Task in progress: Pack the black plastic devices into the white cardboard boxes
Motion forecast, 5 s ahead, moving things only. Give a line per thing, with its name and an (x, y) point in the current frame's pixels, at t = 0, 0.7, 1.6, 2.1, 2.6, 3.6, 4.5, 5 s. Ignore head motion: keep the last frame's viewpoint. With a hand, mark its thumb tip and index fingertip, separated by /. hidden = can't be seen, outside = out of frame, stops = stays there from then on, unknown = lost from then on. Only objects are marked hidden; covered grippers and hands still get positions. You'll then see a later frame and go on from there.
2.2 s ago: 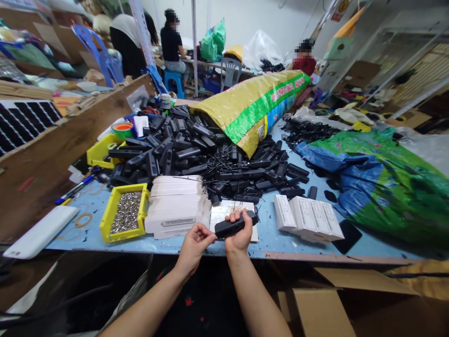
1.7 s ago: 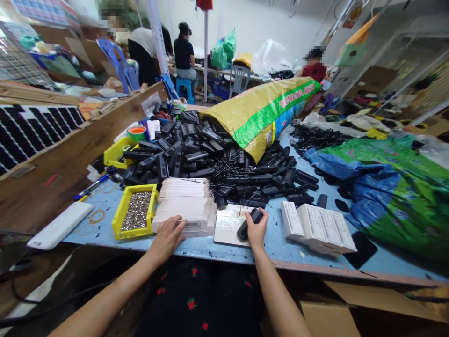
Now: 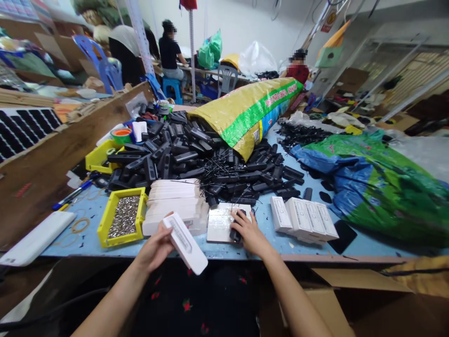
black plastic device: (237, 227) (239, 224) (184, 234) hidden hidden hidden hidden hidden
white cardboard box: (185, 243) (206, 239) (184, 234) (199, 232) (202, 229) (285, 206) (290, 211) (290, 211)
left hand: (175, 227)/(173, 214) (193, 237)/(198, 233) (189, 244)/(183, 222) (204, 238)/(199, 216) (204, 238)/(202, 225) (199, 237)/(193, 220) (127, 221)/(129, 221) (128, 222)/(127, 228)
right hand: (242, 236)/(231, 227) (253, 215)/(249, 207) (235, 205)/(229, 205) (229, 204)/(230, 196) (211, 220)/(208, 211) (274, 212)/(284, 197) (255, 204)/(250, 201) (249, 203)/(248, 195)

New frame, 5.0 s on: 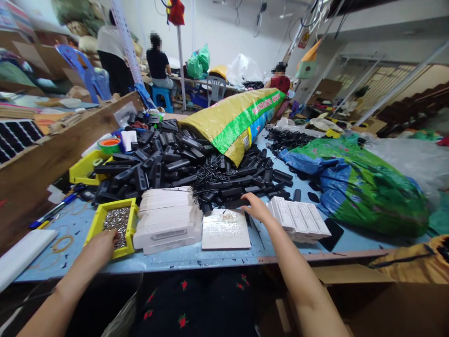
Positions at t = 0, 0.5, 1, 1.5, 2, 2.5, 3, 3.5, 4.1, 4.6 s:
black plastic device: (237, 203) (227, 227) (222, 229) (231, 228) (229, 229) (229, 229) (228, 230) (220, 242) hidden hidden
white cardboard box: hidden hidden hidden (170, 233) (183, 254) (182, 273) (181, 267) (192, 243) (184, 238) (189, 238)
left hand: (117, 235)/(117, 242) (186, 237)/(185, 236) (203, 241)/(194, 240) (166, 247)/(172, 239) (188, 270)/(187, 235) (202, 260)/(188, 221) (184, 244)/(180, 226) (191, 254)/(183, 238) (192, 245)/(184, 232) (194, 245)/(188, 222)
right hand: (242, 207)/(241, 199) (233, 217)/(234, 216) (232, 216)/(231, 216) (231, 215)/(241, 209) (191, 257)/(193, 253) (196, 249)/(189, 239) (230, 243)/(217, 234) (204, 253)/(218, 233) (247, 221)/(244, 223) (222, 214)/(218, 214)

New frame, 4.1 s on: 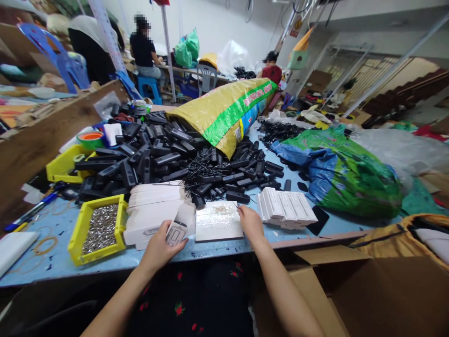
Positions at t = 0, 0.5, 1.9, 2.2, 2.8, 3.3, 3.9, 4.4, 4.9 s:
black plastic device: (237, 197) (237, 197) (237, 197) (237, 197) (237, 197) (237, 197) (237, 197) (241, 191) (219, 215)
white cardboard box: (177, 232) (181, 233) (180, 247) (177, 245) (254, 214) (251, 218) (259, 212) (250, 212) (250, 212)
left hand: (185, 239)/(176, 226) (187, 239)/(180, 217) (187, 248)/(173, 225) (184, 246)/(170, 225) (156, 234)/(148, 220) (116, 227)/(99, 223) (106, 230)/(103, 226) (106, 229)/(105, 234) (195, 232)/(193, 231)
right hand: (239, 212)/(237, 215) (215, 207)/(211, 207) (253, 223)/(246, 212) (246, 246)/(241, 235) (256, 217)/(258, 205) (252, 223)/(255, 214) (254, 211)/(251, 200) (241, 198)/(239, 188) (226, 205)/(222, 202)

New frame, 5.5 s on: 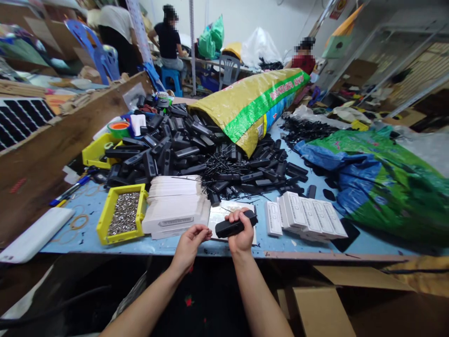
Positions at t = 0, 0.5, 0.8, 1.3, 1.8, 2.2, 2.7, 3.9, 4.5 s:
black plastic device: (235, 225) (231, 226) (250, 232) (239, 222) (239, 223) (239, 223) (238, 224) hidden hidden
white cardboard box: hidden hidden (177, 222) (179, 245) (188, 248) (190, 265) (186, 257) (200, 231) (200, 226)
left hand: (209, 229)/(208, 230) (212, 235)/(207, 234) (190, 238)/(189, 224) (186, 242)/(192, 239) (192, 258)/(193, 229) (208, 250)/(194, 211) (185, 235)/(182, 216) (202, 239)/(199, 214) (204, 235)/(195, 205)
right hand: (242, 212)/(243, 214) (235, 213)/(236, 214) (235, 222)/(238, 222) (222, 223)/(223, 211) (205, 247)/(204, 246) (205, 239)/(198, 232) (237, 234)/(226, 225) (212, 221)/(212, 221) (204, 227)/(198, 218)

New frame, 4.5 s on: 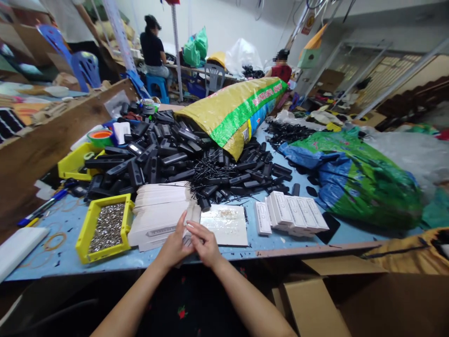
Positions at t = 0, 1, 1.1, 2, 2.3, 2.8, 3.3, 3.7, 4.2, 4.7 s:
black plastic device: hidden hidden (255, 182) (218, 225) (221, 226) (228, 227) (230, 224) (230, 224) (230, 224) (218, 228)
white cardboard box: (189, 232) (265, 206) (265, 211) stops
white cardboard box: hidden hidden hidden hidden hidden (169, 231) (175, 264) (177, 267) (180, 271) (176, 236)
left hand: (195, 241)/(185, 211) (116, 232)/(115, 232) (115, 229)/(112, 237) (198, 237)/(191, 234) (201, 239)/(190, 238) (166, 242)/(169, 227) (184, 257)/(188, 241) (187, 264)/(190, 239) (199, 257)/(188, 220) (170, 232)/(176, 227)
right hand: (194, 232)/(188, 224) (257, 206)/(254, 194) (256, 191)/(251, 182) (227, 214)/(224, 214) (229, 216)/(226, 216) (224, 220)/(225, 221) (186, 246)/(184, 234) (201, 236)/(196, 236) (200, 245)/(190, 233) (216, 232)/(227, 217)

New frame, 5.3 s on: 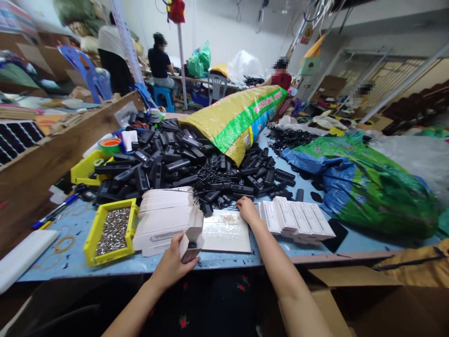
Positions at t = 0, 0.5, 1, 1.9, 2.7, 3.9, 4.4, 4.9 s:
black plastic device: hidden hidden (243, 198) (243, 198) (243, 196) (235, 234) (229, 224) (230, 225)
white cardboard box: (190, 242) (192, 242) (194, 233) (302, 207) (286, 213) stops
white cardboard box: hidden hidden hidden hidden hidden (169, 234) (176, 247) (186, 252)
left hand: (194, 255)/(185, 234) (196, 250)/(190, 222) (199, 251)/(191, 222) unknown
right hand: (237, 203)/(235, 204) (231, 202)/(229, 198) (197, 235)/(191, 227) (302, 211)/(306, 200) (241, 202)/(242, 192) (225, 229)/(227, 227) (217, 228)/(217, 218) (201, 248)/(200, 247)

